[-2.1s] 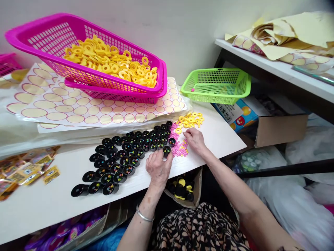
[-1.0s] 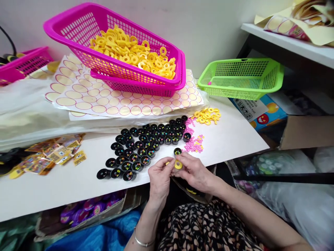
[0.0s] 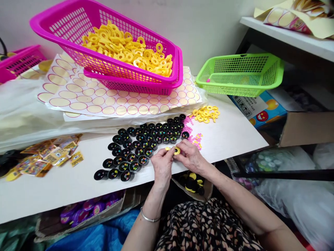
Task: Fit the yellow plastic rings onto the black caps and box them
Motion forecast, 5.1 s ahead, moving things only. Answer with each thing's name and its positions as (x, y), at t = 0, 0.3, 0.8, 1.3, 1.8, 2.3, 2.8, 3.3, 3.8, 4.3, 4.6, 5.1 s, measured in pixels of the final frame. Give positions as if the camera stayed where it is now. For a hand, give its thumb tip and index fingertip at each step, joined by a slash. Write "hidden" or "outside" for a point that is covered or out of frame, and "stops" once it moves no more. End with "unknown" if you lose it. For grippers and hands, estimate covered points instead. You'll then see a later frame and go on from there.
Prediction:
black plastic cap: (175, 153) (176, 153) (176, 154) (180, 162) (176, 155) (175, 156) stops
yellow plastic ring with tab: (176, 151) (177, 149) (176, 152) (181, 160) (176, 153) (176, 153) (175, 154) stops
left hand: (175, 147)/(174, 151) (175, 147)/(174, 150) (174, 147)/(173, 150) (185, 165)/(180, 157) (180, 158)/(175, 150) (179, 159)/(175, 151) (179, 159)/(175, 151) (179, 160)/(175, 151) (179, 160)/(176, 153) (178, 159)/(176, 153) (179, 159)/(176, 153) (182, 160)/(178, 153)
right hand: (177, 155)/(175, 154) (175, 153)/(174, 150) (175, 146)/(175, 149) (185, 155)/(183, 157) (190, 151)/(188, 153) (184, 153)/(184, 155) (186, 155)/(183, 156) (185, 152)/(182, 153) (182, 151)/(179, 153) (180, 155)/(178, 159) (177, 154)/(176, 157) (177, 153)/(177, 156)

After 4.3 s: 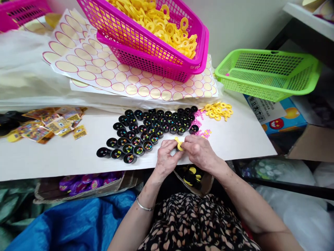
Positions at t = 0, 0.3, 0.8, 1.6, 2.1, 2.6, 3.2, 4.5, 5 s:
black plastic cap: (180, 148) (180, 148) (181, 149) (196, 172) hidden hidden hidden hidden hidden
yellow plastic ring with tab: (180, 146) (181, 146) (182, 147) (196, 170) (199, 173) (206, 180) hidden hidden hidden
black plastic cap: (154, 139) (154, 139) (154, 139) (154, 139) (154, 139) (154, 139) hidden (180, 149) (180, 149)
left hand: (185, 150)/(183, 144) (186, 151)/(183, 144) (188, 152)/(185, 145) (199, 179)/(206, 164) (203, 183)/(209, 174) (202, 182)/(209, 178) (175, 155)/(176, 149) (185, 153)/(179, 140) (186, 153)/(182, 143)
right hand: (187, 147)/(184, 151) (185, 145)/(183, 148) (185, 145)/(184, 147) (209, 157)/(194, 150) (203, 184)/(195, 157) (207, 195)/(198, 173) (200, 177)/(196, 169) (206, 149)/(202, 152) (202, 150)/(200, 152)

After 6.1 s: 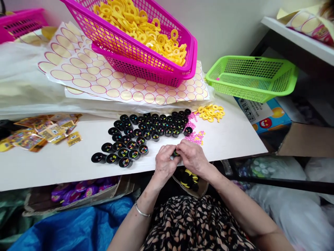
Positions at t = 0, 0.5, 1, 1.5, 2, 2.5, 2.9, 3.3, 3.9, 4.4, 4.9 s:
yellow plastic ring with tab: hidden hidden hidden (214, 124) (216, 136) (183, 149) (178, 149) (178, 152) (180, 153) stops
yellow plastic ring with tab: hidden hidden hidden (210, 123) (200, 125) stops
left hand: (179, 155)/(180, 149) (177, 154)/(180, 150) (180, 153)/(178, 146) (181, 153)/(178, 146) (182, 154)/(178, 145) (180, 155)/(180, 150) (175, 157)/(176, 150) (180, 146)/(178, 148) (179, 147)/(178, 150) stops
right hand: (180, 150)/(178, 154) (178, 153)/(176, 154) (210, 118)/(213, 117) (214, 125)/(214, 124) (218, 140)/(215, 133) (185, 153)/(182, 147) (179, 154)/(177, 153) (179, 149)/(177, 149) (181, 146)/(180, 150) (182, 151)/(181, 150) (180, 155)/(182, 148)

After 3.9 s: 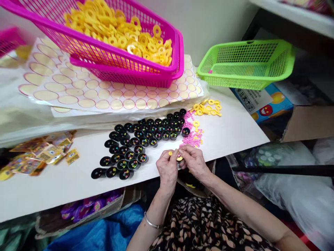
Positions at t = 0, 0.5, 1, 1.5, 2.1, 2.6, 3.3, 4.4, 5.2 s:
black plastic cap: (179, 161) (178, 162) (180, 161) (180, 159) (192, 177) hidden hidden hidden hidden
yellow plastic ring with tab: (179, 158) (179, 157) (181, 157) (181, 156) (193, 174) (200, 185) (198, 189) hidden hidden
black plastic cap: (142, 158) (142, 158) (142, 158) (142, 158) (142, 158) (142, 158) (142, 158) (170, 159) (171, 155)
left hand: (178, 151)/(178, 154) (179, 151)/(180, 156) (180, 152)/(181, 157) (182, 165)/(184, 153) (196, 184)/(198, 169) (202, 195)/(208, 186) (189, 195)/(194, 184) (173, 161)/(172, 154) (177, 159)/(171, 150)
right hand: (179, 150)/(179, 154) (180, 156)/(180, 155) (179, 160)/(181, 152) (183, 158)/(182, 154) (197, 159)/(190, 166) (204, 196)/(189, 179) (196, 197)/(185, 182) (182, 145)/(181, 147) (186, 153)/(186, 154)

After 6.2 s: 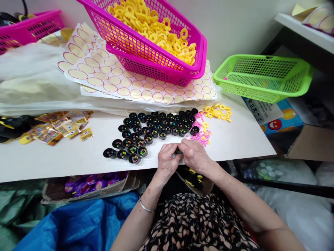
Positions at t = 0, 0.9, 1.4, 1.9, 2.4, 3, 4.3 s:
left hand: (180, 152)/(182, 146) (184, 151)/(181, 143) (184, 151)/(181, 143) (184, 151)/(181, 144) (180, 156)/(176, 140) (173, 167)/(170, 160) (181, 153)/(181, 149)
right hand: (184, 150)/(180, 151) (209, 126)/(207, 127) (212, 132)/(209, 134) (210, 144)/(208, 144) (213, 146)/(212, 148) (214, 146)/(212, 146) (184, 150)/(181, 152)

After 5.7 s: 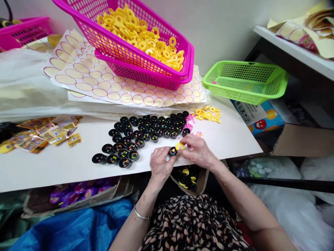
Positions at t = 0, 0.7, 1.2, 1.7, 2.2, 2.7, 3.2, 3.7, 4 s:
black plastic cap: (173, 151) (173, 153) (174, 154) (174, 153) (173, 155) (174, 156) (173, 157) stops
yellow plastic ring with tab: (180, 146) (175, 150) (175, 153) (175, 151) (175, 151) (175, 153) (174, 154) stops
left hand: (176, 155)/(173, 149) (171, 150)/(174, 147) (173, 147)/(175, 147) (175, 146)/(174, 148) (176, 146)/(175, 149) (179, 145)/(175, 151) (172, 145)/(171, 153) (171, 149)/(173, 151) (172, 149)/(174, 150)
right hand: (182, 148)/(181, 145) (173, 154)/(172, 151) (176, 147)/(173, 148) (174, 145)/(175, 149) (173, 157)/(174, 152) (173, 157)/(175, 152) (172, 147)/(176, 152) (169, 147)/(174, 152) (168, 145)/(174, 150)

